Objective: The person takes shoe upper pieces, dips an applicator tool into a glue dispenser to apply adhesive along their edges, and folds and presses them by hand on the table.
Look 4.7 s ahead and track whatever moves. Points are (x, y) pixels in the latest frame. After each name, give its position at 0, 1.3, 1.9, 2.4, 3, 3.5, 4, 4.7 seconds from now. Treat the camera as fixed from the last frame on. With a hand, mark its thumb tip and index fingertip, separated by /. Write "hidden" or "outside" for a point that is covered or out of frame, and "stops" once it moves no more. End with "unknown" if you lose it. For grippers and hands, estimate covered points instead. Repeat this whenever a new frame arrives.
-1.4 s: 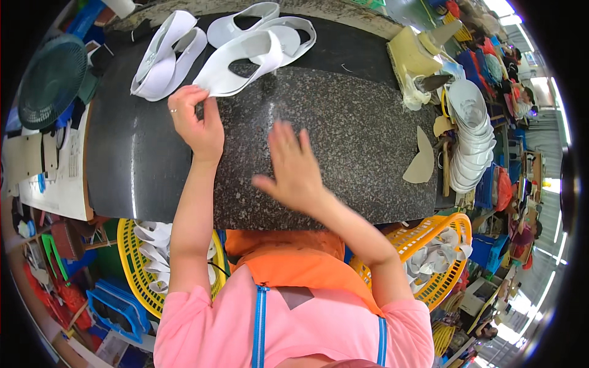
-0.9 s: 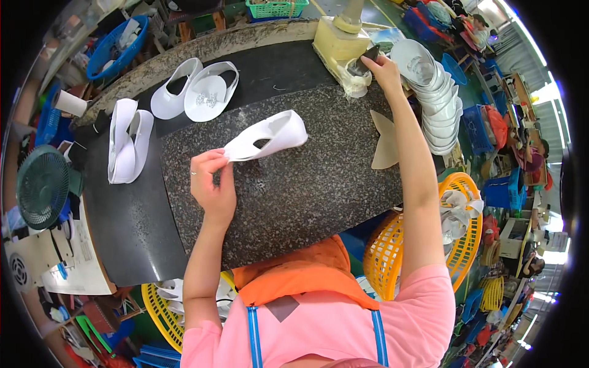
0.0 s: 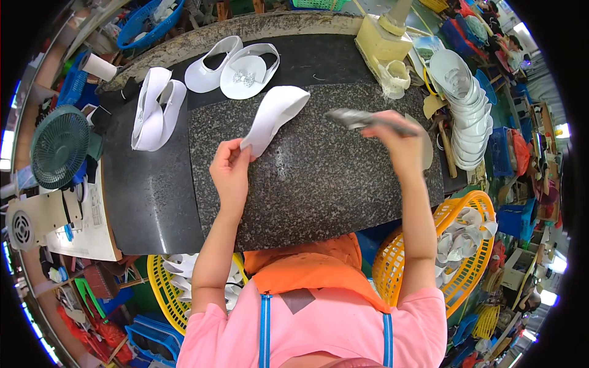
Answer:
dark flat glue brush: (368, 121) (323, 79) (384, 124) (313, 134) (280, 133) (280, 170) (302, 161) (329, 178)
white shoe upper: (273, 118) (294, 86) (283, 138) (281, 140) (252, 148) (180, 198) (188, 325) hidden
left hand: (251, 148)/(249, 142) (296, 52)/(297, 49) (292, 181)/(298, 170) (291, 186)/(293, 178) (239, 179)/(234, 163) (166, 230)/(157, 214) (187, 330)/(182, 332) (226, 313)/(228, 314)
right hand: (376, 124)/(373, 112) (324, 101)/(315, 88) (383, 118)/(380, 107) (312, 137)/(315, 127) (283, 142)/(276, 126) (314, 155)/(307, 139) (331, 139)/(328, 123) (356, 159)/(355, 143)

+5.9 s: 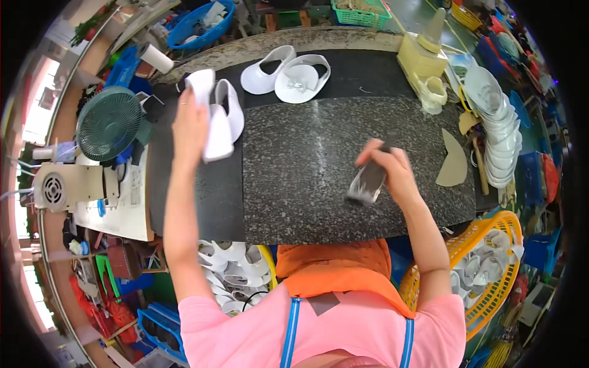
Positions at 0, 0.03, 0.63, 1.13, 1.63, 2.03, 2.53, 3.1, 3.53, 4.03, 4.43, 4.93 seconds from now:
dark flat glue brush: (370, 178) (357, 181) (343, 169) (366, 184) (343, 183) (411, 129) (430, 83) (317, 154) (317, 172) (347, 146) (320, 171) (314, 164)
white shoe upper: (208, 110) (213, 112) (291, 150) (305, 154) (303, 157) (297, 159) (299, 146) (318, 159) (319, 160) (317, 156) (296, 153) (280, 140)
white shoe upper: (218, 138) (224, 140) (195, 135) (192, 146) stops
left hand: (196, 105)/(191, 87) (200, 107)/(194, 88) (213, 159)/(192, 134) (287, 163)/(277, 145) (293, 152)/(302, 140) (301, 200)/(303, 179) (297, 192)/(302, 176) (307, 201)/(311, 190) (308, 203)/(312, 191) (301, 193)/(306, 183) (266, 180)/(268, 172) (263, 115)/(268, 101)
right hand: (373, 153)/(361, 157) (355, 153)/(341, 160) (336, 143)/(323, 150) (367, 155)/(346, 160) (333, 165)/(326, 174) (416, 111)/(405, 114) (432, 82)/(435, 78) (322, 157)/(316, 148) (331, 171)/(316, 167) (361, 151)/(352, 143) (331, 173)/(320, 162) (313, 172)/(306, 166)

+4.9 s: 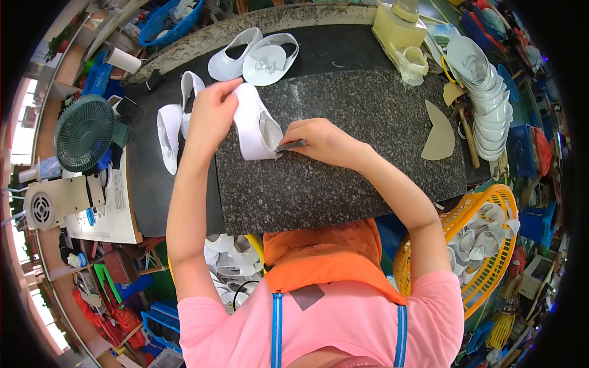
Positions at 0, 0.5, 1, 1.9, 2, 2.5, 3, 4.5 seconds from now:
dark flat glue brush: (292, 145) (301, 116) (309, 153) (317, 151) (308, 144) (368, 126) (245, 127) (310, 155)
white shoe upper: (255, 122) (255, 118) (260, 151) (285, 154) (285, 154) (268, 152) (234, 159) (237, 294)
left hand: (234, 99)/(239, 84) (236, 85)/(245, 74) (235, 128)/(246, 112) (305, 201)/(305, 194) (307, 201)/(306, 195) (273, 187)/(276, 173) (224, 188)/(220, 173) (248, 309)/(242, 310)
right hand: (291, 153)/(283, 147) (304, 119)/(297, 107) (304, 158)/(297, 151) (320, 146)/(319, 135) (309, 145)/(308, 133) (362, 125)/(362, 112) (249, 138)/(243, 127) (311, 156)/(306, 141)

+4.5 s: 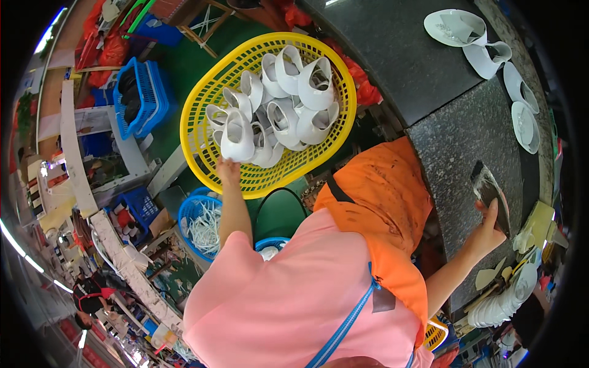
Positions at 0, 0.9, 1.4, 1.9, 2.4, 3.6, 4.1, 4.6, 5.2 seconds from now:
dark flat glue brush: (491, 195) (484, 228) (523, 241) (526, 242) (493, 178) (530, 235) (497, 199) (521, 229) (514, 257)
white shoe upper: (455, 28) (455, 28) (454, 34) (515, 129) (482, 165) (490, 168) (492, 151) (512, 149) (513, 165)
left hand: (228, 159)/(221, 153) (424, 22)/(418, 19) (421, 45)/(438, 35) (489, 132)/(499, 137) (452, 170)/(466, 171) (460, 157)/(469, 159) (475, 121)/(480, 118) (513, 119)/(523, 111) (517, 141)/(520, 139)
right hand: (494, 199)/(498, 188) (486, 228)/(490, 220) (526, 244)/(523, 250) (523, 247)/(527, 247) (499, 188)/(501, 177) (524, 227)/(529, 219) (494, 203)/(504, 196) (520, 228)/(524, 222) (517, 256)/(519, 252)

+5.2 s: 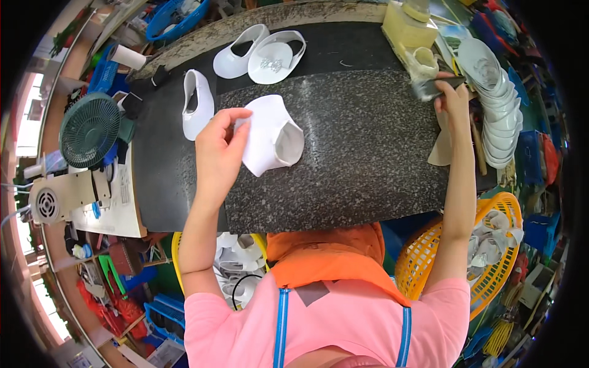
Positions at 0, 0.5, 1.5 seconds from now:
dark flat glue brush: (437, 87) (304, 129) (317, 123)
white shoe upper: (270, 135) (284, 112) (295, 131)
left hand: (245, 127)/(246, 116) (277, 77)/(279, 67) (307, 177)/(310, 166)
right hand: (435, 82)/(434, 76) (311, 135)/(308, 129) (318, 132)/(319, 119)

